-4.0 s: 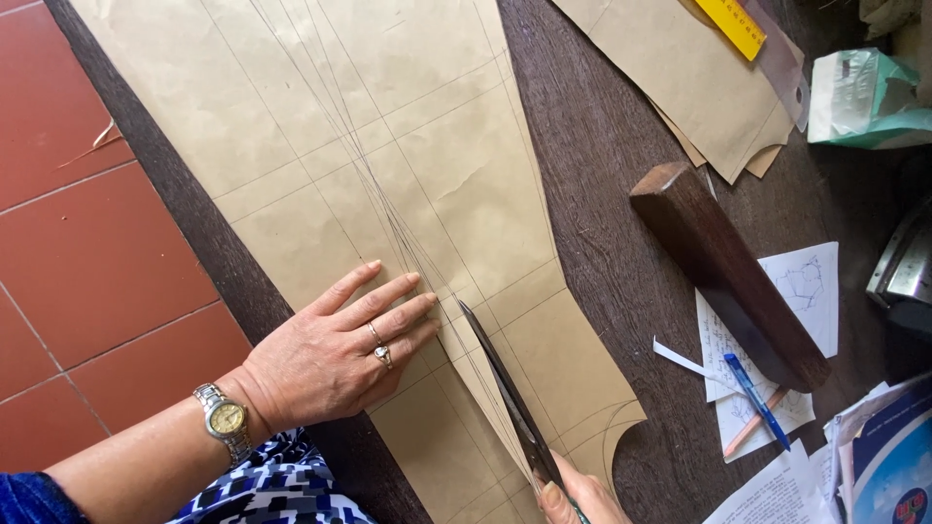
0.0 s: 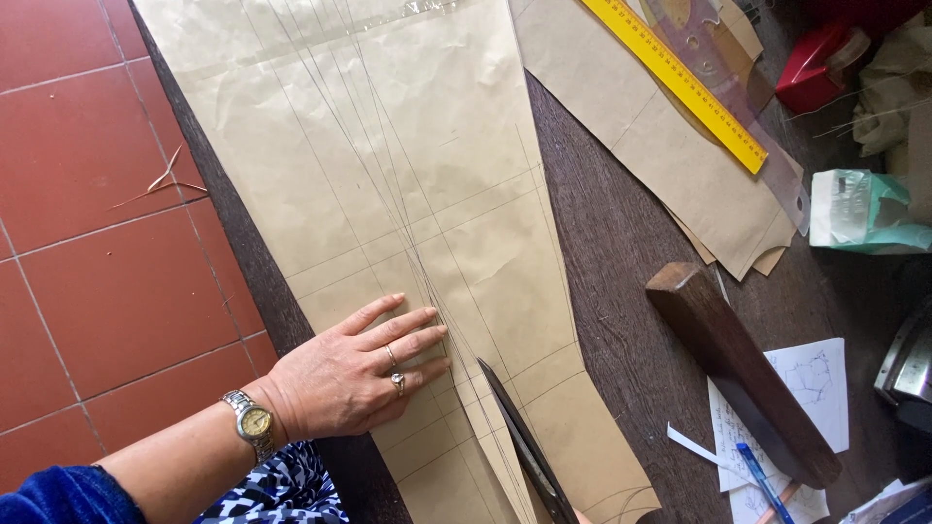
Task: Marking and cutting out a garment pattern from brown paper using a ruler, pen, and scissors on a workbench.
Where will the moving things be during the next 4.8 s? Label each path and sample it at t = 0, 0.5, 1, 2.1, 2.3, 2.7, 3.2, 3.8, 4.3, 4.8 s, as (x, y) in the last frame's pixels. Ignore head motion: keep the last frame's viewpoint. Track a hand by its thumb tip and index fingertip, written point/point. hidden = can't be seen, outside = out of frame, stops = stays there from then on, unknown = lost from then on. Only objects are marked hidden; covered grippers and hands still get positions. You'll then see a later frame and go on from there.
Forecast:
large dark tailor's scissors: hidden hidden (542, 470) (537, 457) (536, 456) (533, 447) (533, 446) (527, 435) (525, 432) (520, 421)
left hand: (414, 394)/(447, 366) (415, 392)/(447, 364) (419, 386)/(450, 361) (417, 385)/(449, 357) (417, 384)/(448, 356) (417, 380)/(449, 356) (412, 354)/(442, 333) (396, 305)/(430, 283) (394, 304)/(429, 283) (393, 292)/(423, 272)

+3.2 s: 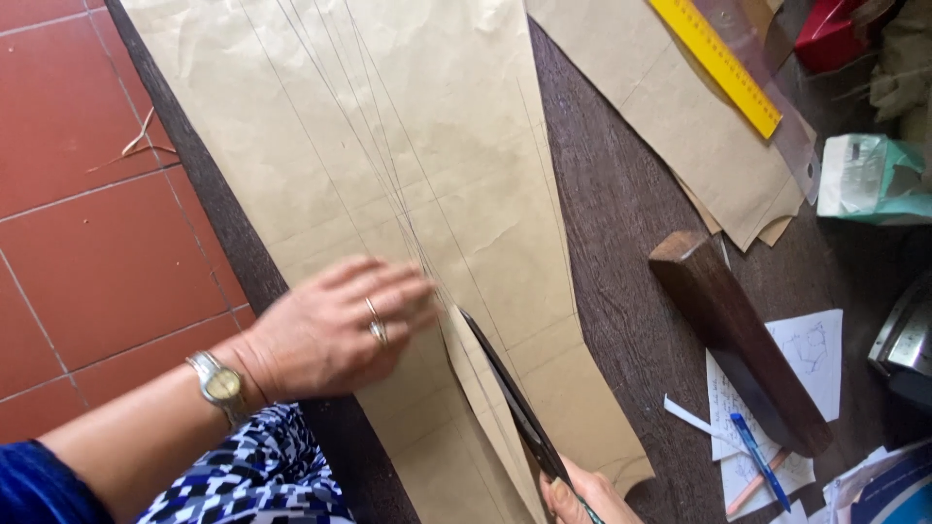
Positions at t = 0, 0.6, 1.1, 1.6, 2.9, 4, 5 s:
large dark tailor's scissors: (529, 425) (523, 414) (521, 411) (517, 401) (510, 386) (510, 379) (500, 370)
left hand: (404, 335)/(436, 312) (386, 283)/(423, 259) (384, 282)/(421, 259) (382, 269)/(415, 247) (383, 273)/(409, 222) stops
right hand: (551, 481)/(536, 496) (542, 465)/(505, 446) (541, 464)/(519, 467) (530, 449)/(499, 406) (521, 431)/(494, 391) (537, 425)/(528, 462) (521, 419)/(529, 458)

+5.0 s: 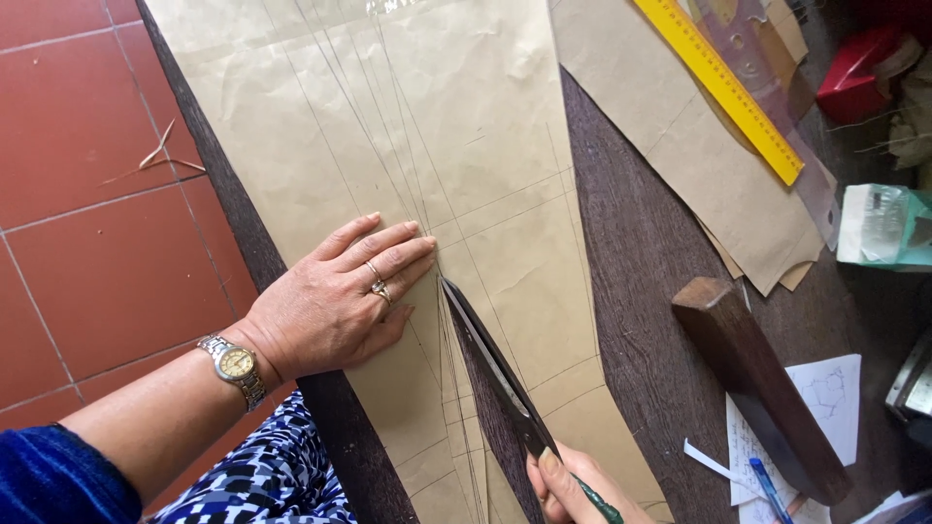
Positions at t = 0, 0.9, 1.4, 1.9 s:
large dark tailor's scissors: (520, 405) outside outside outside
narrow tapered brown paper strip: (463, 426) (440, 386) (429, 360) (513, 425)
left hand: (408, 308)/(436, 259) (456, 488)/(492, 488) (432, 447)/(483, 465) outside
right hand: (542, 457)/(548, 495) outside outside outside

